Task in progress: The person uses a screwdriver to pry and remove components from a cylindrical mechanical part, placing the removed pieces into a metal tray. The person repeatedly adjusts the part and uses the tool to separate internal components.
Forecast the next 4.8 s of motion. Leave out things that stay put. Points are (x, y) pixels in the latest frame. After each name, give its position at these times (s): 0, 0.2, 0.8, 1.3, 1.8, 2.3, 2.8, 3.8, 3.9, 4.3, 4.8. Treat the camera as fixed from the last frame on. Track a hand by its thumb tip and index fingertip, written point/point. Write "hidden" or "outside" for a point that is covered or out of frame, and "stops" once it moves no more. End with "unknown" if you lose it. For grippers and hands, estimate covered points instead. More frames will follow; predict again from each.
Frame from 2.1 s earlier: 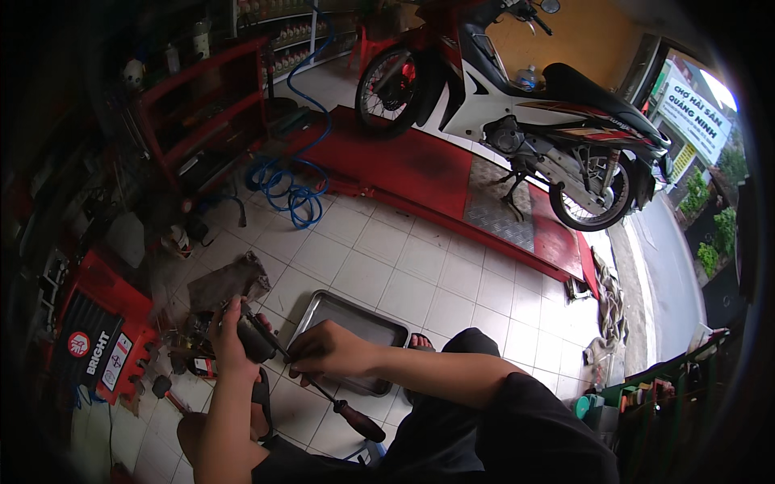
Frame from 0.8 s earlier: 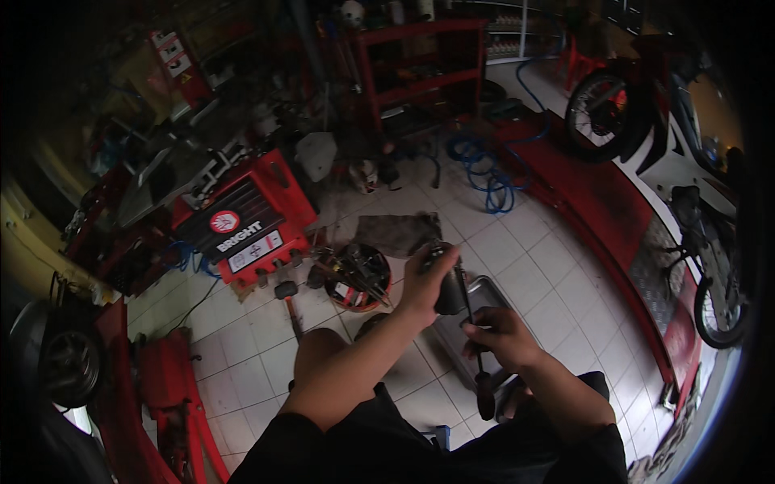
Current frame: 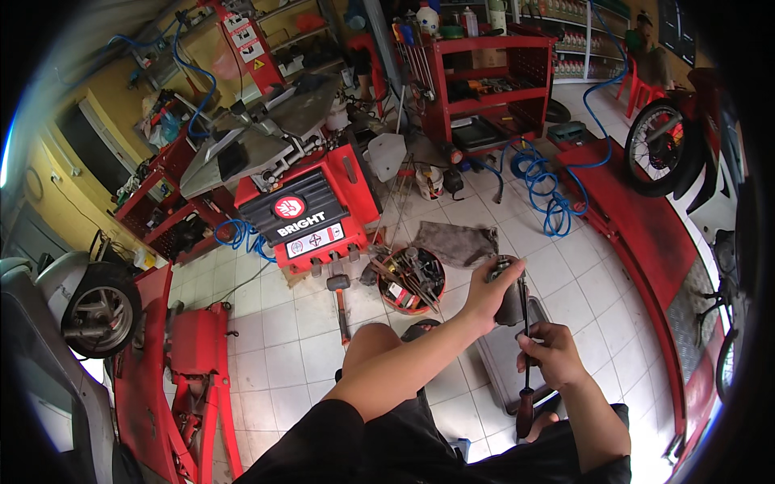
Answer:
dark cylindrical starter motor: (507, 293) (508, 291) (501, 292) (503, 297) (500, 294) (517, 306) (519, 304) (520, 308) (522, 309) stops
long red-handled screwdriver: (527, 361) (528, 358) (516, 367) (529, 361) (531, 365) (552, 319) (555, 333) stops
left hand: (521, 260)/(518, 266) (520, 259)/(518, 265) (511, 263)/(510, 261) (507, 260)/(514, 265) (497, 253)/(508, 262) (533, 286)/(530, 278) (538, 297)/(533, 288) (540, 296)/(536, 290) (542, 299)/(538, 293) (540, 298)/(535, 295) (536, 290)/(532, 294)
right hand: (520, 338)/(522, 340) (519, 337)/(522, 340) (517, 344)/(507, 342) (513, 345)/(525, 342) (516, 349)/(522, 347) (540, 315)/(538, 305) (536, 314)/(535, 314) stops

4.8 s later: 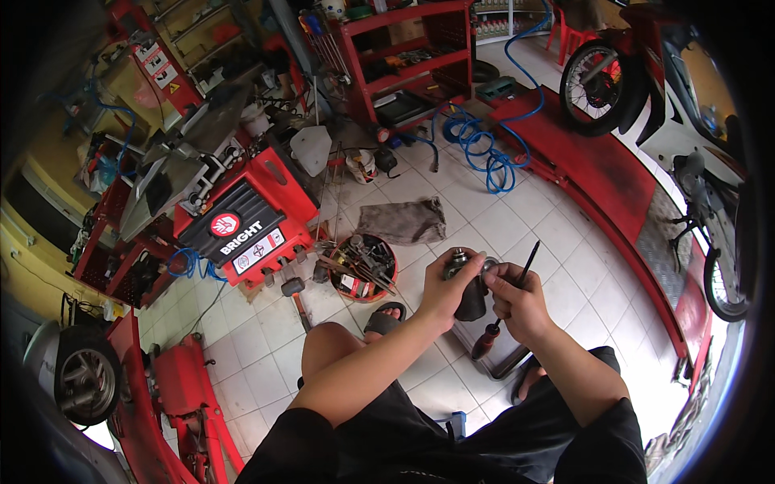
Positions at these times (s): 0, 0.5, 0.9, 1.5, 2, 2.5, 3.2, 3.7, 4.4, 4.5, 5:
dark cylindrical starter motor: (467, 284) (468, 282) (463, 284) (462, 290) (463, 291) (464, 290) (466, 291) (460, 287) (434, 266) (437, 266) (437, 254)
long red-handled screwdriver: (509, 302) (513, 301) (509, 303) (506, 290) (509, 295) (505, 297) (506, 300) (506, 302) (502, 328) (507, 317) (513, 270)
small metal screw: hidden hidden hidden hidden hidden (473, 274) (476, 274) (474, 274) (465, 307) (464, 311) (459, 327)
left hand: (479, 256)/(477, 260) (485, 258)/(483, 260) (484, 263)/(480, 261) (465, 251)/(465, 252) (465, 250)/(466, 250) (465, 251)/(466, 250) (468, 253)/(469, 251) (458, 244)/(460, 245) (417, 216)/(438, 235) (421, 215)/(441, 233) (405, 211)/(441, 226)
right hand: (489, 281)/(488, 279) (490, 282)/(493, 278) (486, 286)/(490, 281) (482, 280)/(483, 277) (480, 283)/(481, 280) (477, 283)/(478, 281) (477, 284)/(483, 278) (478, 285)/(480, 283) (486, 290)/(491, 306) (491, 276)/(493, 290) (497, 272)/(493, 289)

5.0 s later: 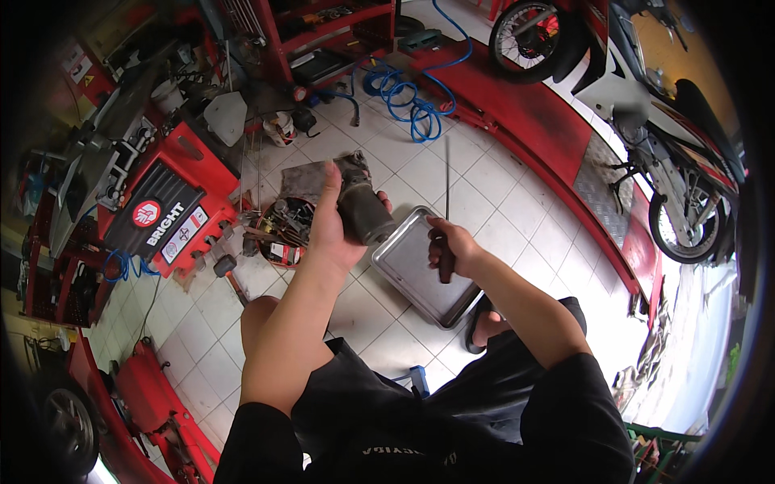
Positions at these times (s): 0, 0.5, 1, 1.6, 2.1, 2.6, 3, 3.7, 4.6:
dark cylindrical starter motor: (361, 206) (370, 209) (347, 184) (349, 200) (335, 202) (337, 202) stops
long red-handled screwdriver: (447, 215) (417, 187) (429, 185) (432, 201) (406, 259) (407, 255) (408, 255) (405, 260) (398, 257)
left hand: (320, 163)/(363, 175) (330, 173)/(363, 177) (320, 169)/(348, 157) (319, 159)/(349, 170) (304, 157)/(337, 168) (308, 156)/(339, 167) (311, 156)/(340, 168) (303, 157)/(338, 167) (329, 157)/(337, 168)
right hand: (430, 219)/(428, 237) (385, 256)/(408, 234) (386, 229)/(389, 231) (433, 219)/(415, 234) (422, 268)/(413, 278) (422, 264)/(413, 272) (422, 267)/(412, 271) (418, 268)/(408, 283) (405, 270)/(398, 270)

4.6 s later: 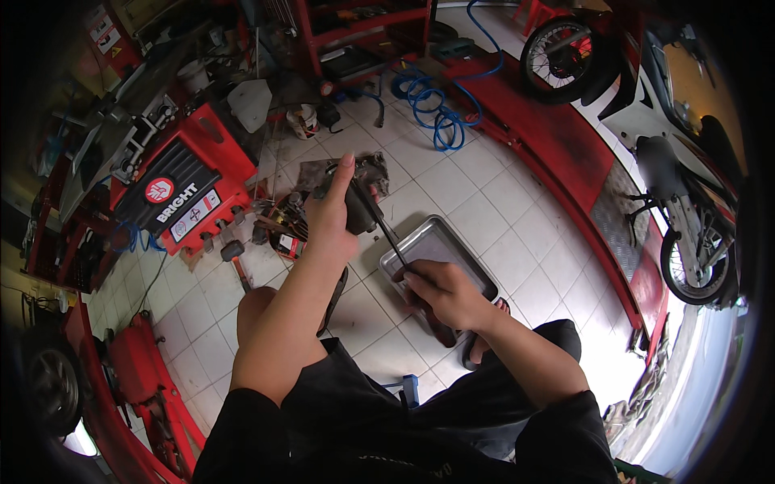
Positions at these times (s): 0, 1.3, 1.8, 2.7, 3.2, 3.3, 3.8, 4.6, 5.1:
dark cylindrical starter motor: (356, 203) (390, 227) stops
long red-handled screwdriver: (406, 266) (408, 299) (405, 302) (414, 313) (412, 309) (415, 305) (417, 305) (417, 309) (415, 296)
left hand: (347, 156)/(355, 169) (408, 188)/(398, 197) (405, 190)/(396, 200) (405, 187)/(396, 198) (406, 189)/(397, 198) (405, 186)/(397, 197) (398, 187)/(392, 198) (407, 191)/(398, 199) (405, 189)/(397, 196)
right hand: (411, 280)/(404, 279) (399, 307)/(397, 305) (393, 307)/(395, 303) (396, 308)/(398, 302) (397, 306)/(400, 299) (396, 301)/(398, 297) (400, 309)/(404, 295) (397, 306)/(419, 307) (406, 290)/(396, 286)

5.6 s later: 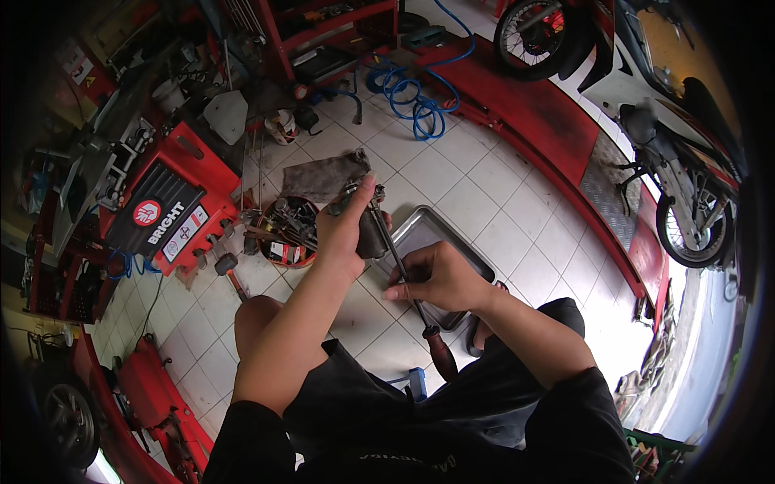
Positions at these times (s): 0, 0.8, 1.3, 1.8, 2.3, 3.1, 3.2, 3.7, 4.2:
dark cylindrical starter motor: (368, 223) (385, 233) (385, 234) (384, 234) (382, 234) (389, 238) (385, 233) (362, 220) (354, 211)
long red-handled screwdriver: (411, 294) (444, 237) (445, 236) (444, 241) (436, 241) (439, 240) (439, 236) (451, 246) (446, 256)
small metal screw: hidden hidden hidden hidden hidden (398, 225) (398, 222) (403, 246) (407, 263)
left hand: (370, 178)/(369, 190) (394, 194)/(388, 196) (397, 196)/(390, 199) (394, 196)/(388, 199) (390, 199)/(384, 200) (393, 192)/(390, 198) (386, 187)/(382, 193) (349, 169)/(362, 185) (322, 159)/(355, 179)
right hand: (389, 297)/(398, 285) (411, 225)/(410, 222) (406, 234)/(411, 231) (403, 235)/(407, 234) (401, 235)/(402, 230) (402, 235)/(404, 236) (403, 235)/(406, 238) (428, 226)/(427, 231) (424, 260)/(432, 271)

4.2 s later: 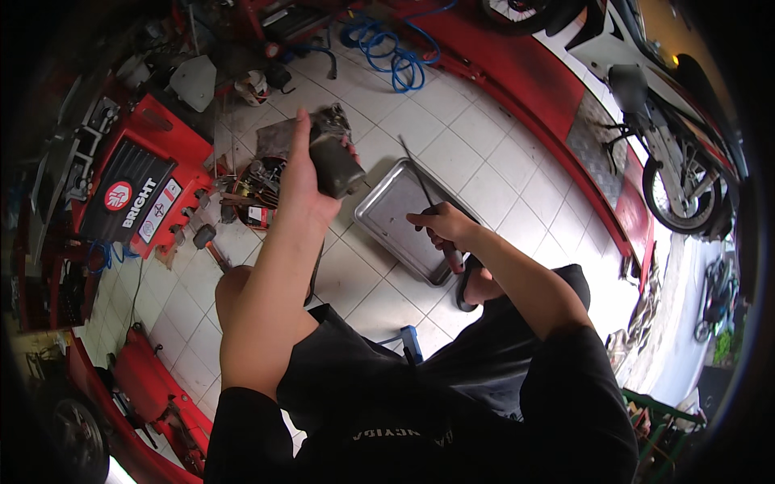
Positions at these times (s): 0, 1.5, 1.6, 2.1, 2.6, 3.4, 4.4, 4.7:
dark cylindrical starter motor: (334, 163) (299, 152) (302, 153) (313, 157) (312, 157) (324, 159) (342, 166) (343, 165)
long red-handled screwdriver: (434, 208) (396, 207) (395, 210) (394, 209) (389, 210) (377, 226) (390, 248) (398, 237)
left hand: (297, 110)/(334, 129) (269, 115)/(292, 125) (270, 116)/(294, 125) (283, 114)/(303, 125) (287, 115)/(302, 129) (315, 111)/(319, 121) (339, 119)/(341, 130) (336, 119)/(340, 129)
right hand: (410, 214)/(419, 225) (403, 216)/(386, 223) (402, 219)/(385, 226) (400, 219)/(387, 229) (395, 222)/(387, 230) (382, 235)/(370, 237) (385, 257)/(372, 250) (384, 247)/(369, 238)

